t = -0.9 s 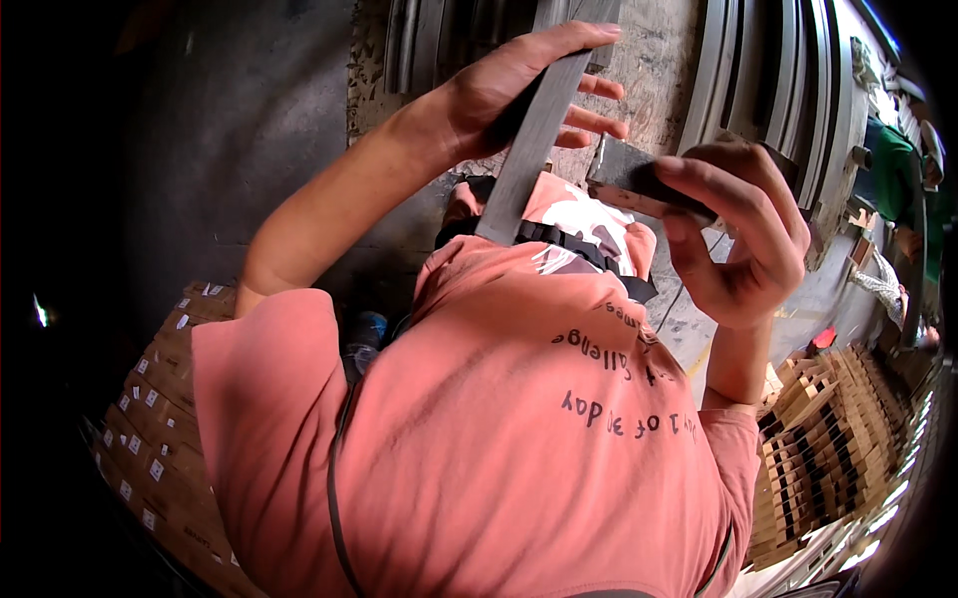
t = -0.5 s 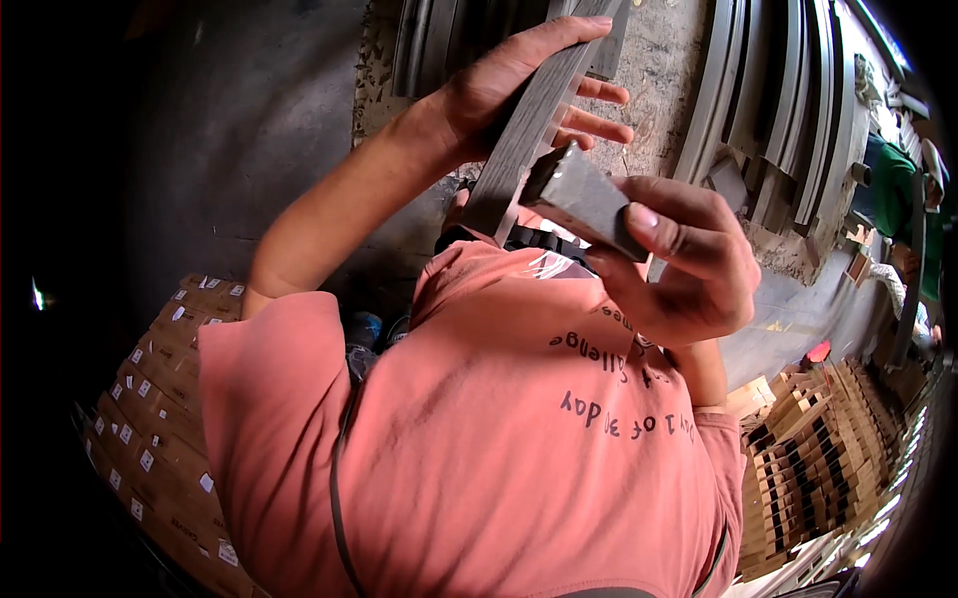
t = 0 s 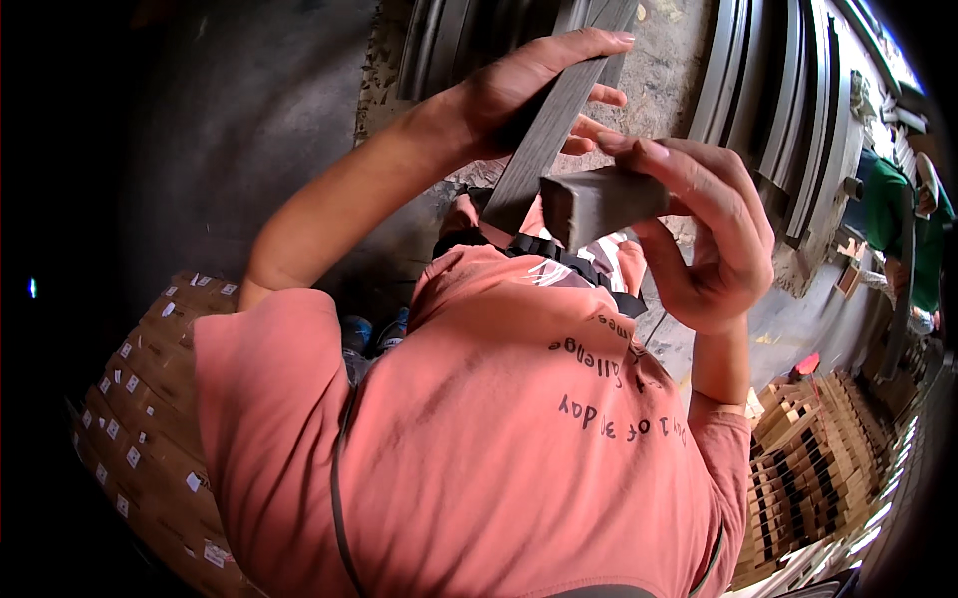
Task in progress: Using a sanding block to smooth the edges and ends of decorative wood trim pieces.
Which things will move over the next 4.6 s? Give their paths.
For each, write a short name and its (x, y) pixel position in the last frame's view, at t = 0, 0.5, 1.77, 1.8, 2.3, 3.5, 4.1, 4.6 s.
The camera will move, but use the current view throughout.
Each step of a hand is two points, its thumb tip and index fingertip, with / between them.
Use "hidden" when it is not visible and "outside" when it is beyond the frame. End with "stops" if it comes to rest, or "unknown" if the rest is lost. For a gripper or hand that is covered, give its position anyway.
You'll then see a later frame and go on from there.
long gray wood trim piece: (560, 108) (554, 98) (556, 114) (552, 114) (554, 119) (546, 126) (545, 117) (535, 97)
gray sanding block: (602, 205) (593, 160) (569, 189) (582, 174) (604, 181) (574, 211) (588, 185) (617, 89)
left hand: (616, 43)/(625, 95) (597, 24)/(632, 71) (624, 37)/(622, 69) (624, 40)/(623, 73) (626, 49)/(617, 87) (611, 38)/(615, 106) (605, 46)/(620, 62) (596, 21)/(619, 81)
right hand: (626, 210)/(638, 157) (632, 160)/(602, 127) (623, 178)/(595, 152) (632, 170)/(604, 139) (651, 178)/(620, 139) (629, 199)/(609, 162) (637, 180)/(619, 141) (642, 123)/(634, 82)

